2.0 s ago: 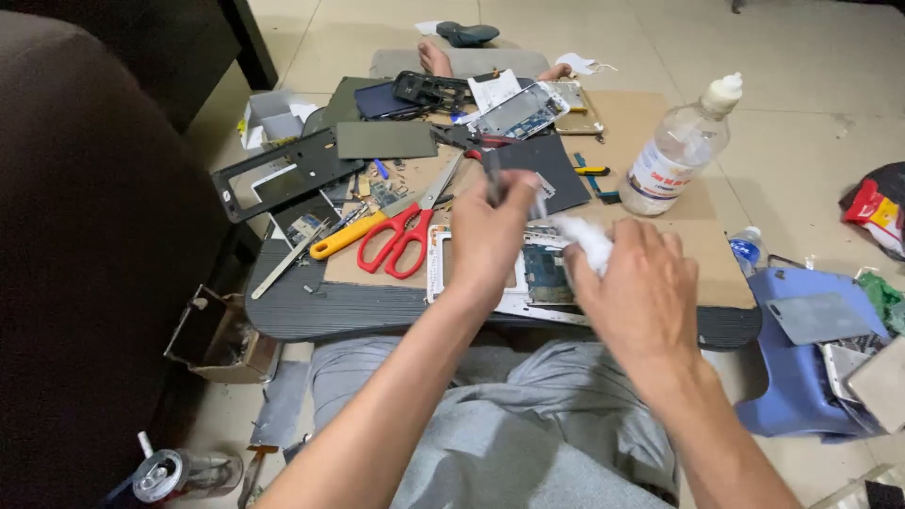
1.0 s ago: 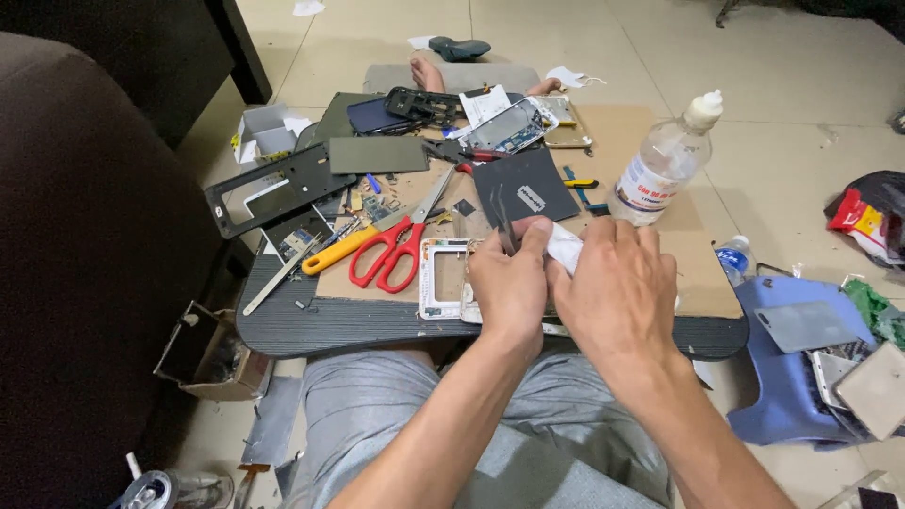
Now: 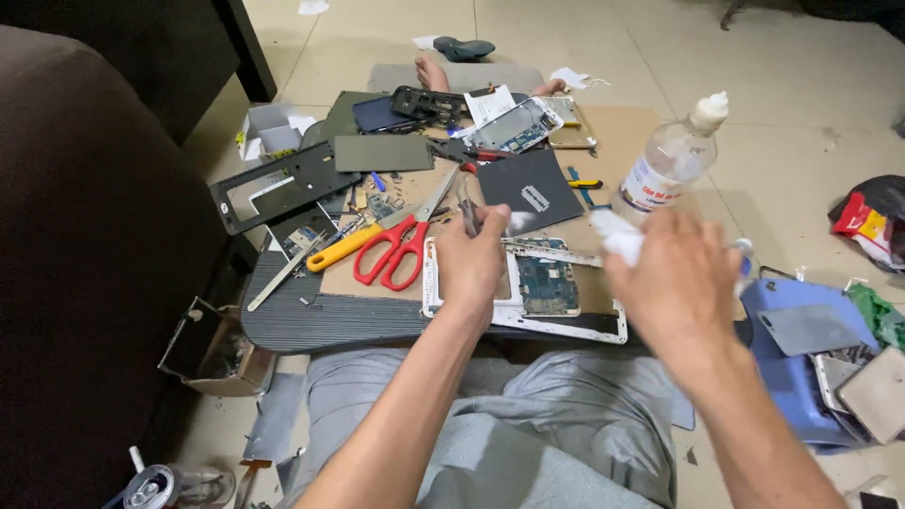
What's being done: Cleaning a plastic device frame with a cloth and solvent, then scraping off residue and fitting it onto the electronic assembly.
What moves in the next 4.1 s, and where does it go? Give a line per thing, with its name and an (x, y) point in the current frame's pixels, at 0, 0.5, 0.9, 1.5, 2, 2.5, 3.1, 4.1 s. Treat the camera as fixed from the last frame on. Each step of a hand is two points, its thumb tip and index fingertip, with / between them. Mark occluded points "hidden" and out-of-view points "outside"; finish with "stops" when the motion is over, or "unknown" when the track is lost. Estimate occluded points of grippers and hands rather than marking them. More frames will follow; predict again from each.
curved metal tweezers: (468, 212) (474, 224) (469, 234) (471, 251) (481, 266) (484, 273) (468, 281) (488, 286)
plastic bag of cotton wool: (622, 238) (674, 243) (684, 273) stops
small cotton wad: (519, 221) (520, 229) (517, 260) (524, 271) (520, 277) (496, 262) (479, 269) (509, 278)
left hand: (500, 214)/(504, 218) (504, 231)/(513, 230) (508, 245)/(507, 253) (509, 266)/(511, 272) (514, 270)/(518, 290) (476, 272)/(494, 298) (458, 284)/(471, 304) (482, 291)/(486, 289)
right hand: (618, 256)/(654, 238) (650, 250)/(702, 224) (527, 302)/(551, 256) (536, 274)/(518, 254) (529, 277)/(521, 265) (544, 275)/(537, 261) (538, 263)/(538, 273) (522, 278)/(524, 265)

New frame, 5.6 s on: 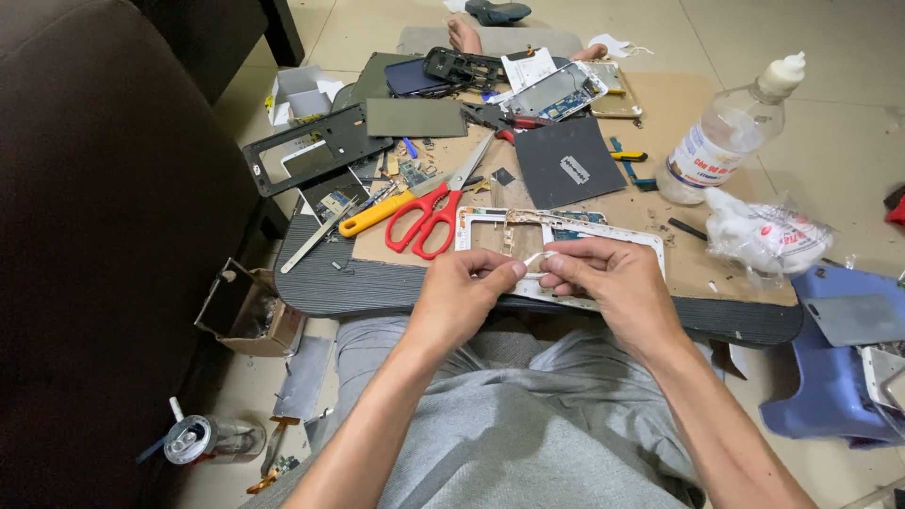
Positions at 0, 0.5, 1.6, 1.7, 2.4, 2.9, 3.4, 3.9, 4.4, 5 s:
curved metal tweezers: (520, 264) (515, 256) (495, 227) (496, 228) (504, 241) (505, 246) (503, 247) (494, 254) (493, 264) (493, 272)
small cotton wad: (539, 257) (535, 249) (516, 217) (517, 217) (525, 234) (524, 239) (521, 241) (512, 253) (510, 262) (503, 271)
clear plastic solvent bottle: (724, 137) (724, 137) (635, 178) (628, 185) (619, 207) (619, 209) (616, 209) (693, 144) stops
left hand: (517, 273)/(518, 271) (508, 263)/(510, 270) (485, 233)/(488, 244) (486, 232)/(488, 242) (493, 247)/(490, 256) (493, 254)/(493, 263) (492, 254)/(492, 263) (481, 263)/(480, 272) (482, 274)/(479, 277) (483, 276)/(480, 281)
right hand: (552, 260)/(549, 246) (662, 193)/(687, 181) (614, 212)/(660, 143) (609, 221)/(647, 152) (625, 237)/(632, 175) (629, 234)/(627, 178) (616, 232)/(626, 176) (652, 169)/(720, 147) (635, 189)/(732, 179) (504, 293)/(565, 217)

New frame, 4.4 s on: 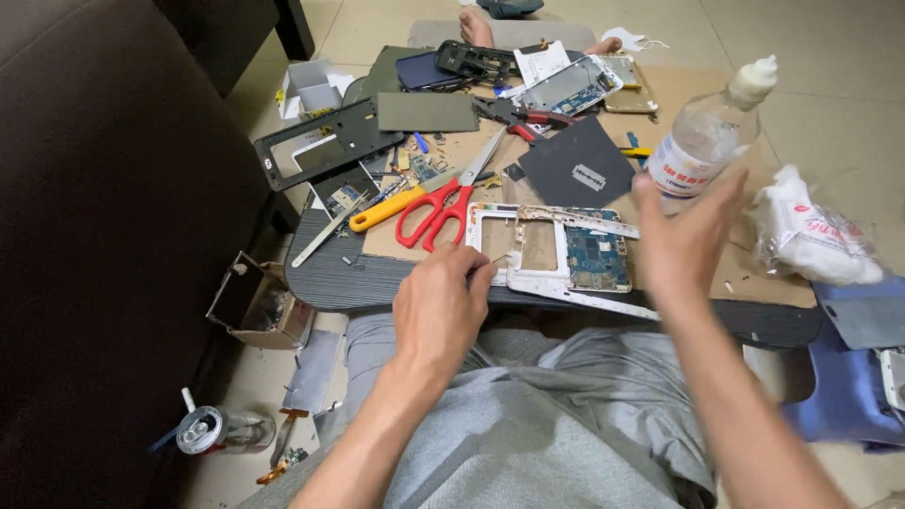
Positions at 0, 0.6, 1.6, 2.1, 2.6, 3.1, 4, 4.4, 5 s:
small cotton wad: (513, 259) (507, 267) (507, 253) (498, 268) (489, 254) (497, 256) stops
white plastic device frame: (590, 263) (590, 265) (592, 266) (605, 276) (576, 316) (582, 315) stops
right hand: (641, 183)/(741, 172) (508, 290)/(570, 212) (506, 286)/(563, 214) (504, 280)/(574, 212) (576, 245)/(590, 245) (577, 249)/(581, 243) (579, 248)/(579, 245) stops

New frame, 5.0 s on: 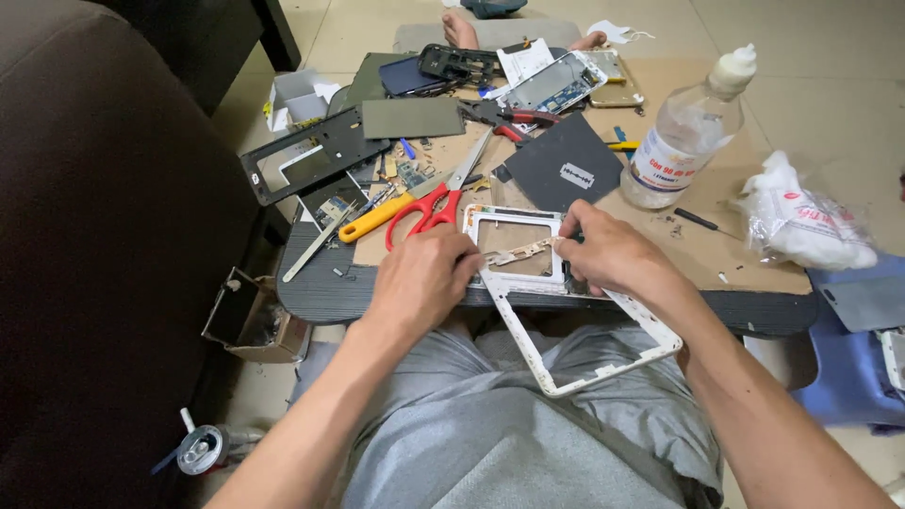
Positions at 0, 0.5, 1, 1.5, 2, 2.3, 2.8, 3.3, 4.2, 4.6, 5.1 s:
white plastic device frame: (578, 312) (576, 317) (578, 300) (574, 330) (573, 333) (576, 332) (577, 334) (578, 334) (578, 332) (578, 333) (569, 333)
right hand: (564, 246)/(565, 242) (565, 248)/(565, 244) (545, 242)/(565, 198) (514, 267)/(519, 261) (520, 265)/(518, 261) (520, 267)/(516, 262) (521, 264)/(515, 262) (521, 261)/(517, 262) (522, 259)/(517, 257) (521, 256)/(518, 260) (538, 261)/(532, 238)

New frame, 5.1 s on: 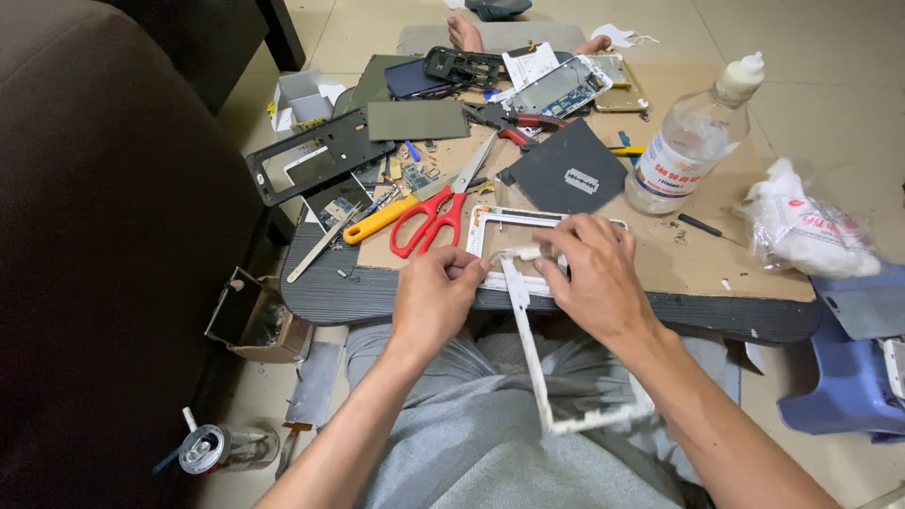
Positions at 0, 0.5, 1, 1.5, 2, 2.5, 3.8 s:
curved metal tweezers: (491, 259) (501, 259) (503, 258) (512, 260) (512, 262) (502, 259) (487, 261)
white plastic device frame: (573, 336) (522, 352) (524, 353) (525, 353) (526, 351) (522, 351) (530, 353)
left hand: (481, 268)/(480, 271) (496, 268)/(493, 266) (495, 265)/(488, 267) (503, 267)/(495, 267) (506, 268)/(497, 270) (492, 265)/(484, 264) (472, 268)/(468, 277)
right hand: (543, 264)/(537, 240) (533, 269)/(525, 255) stops

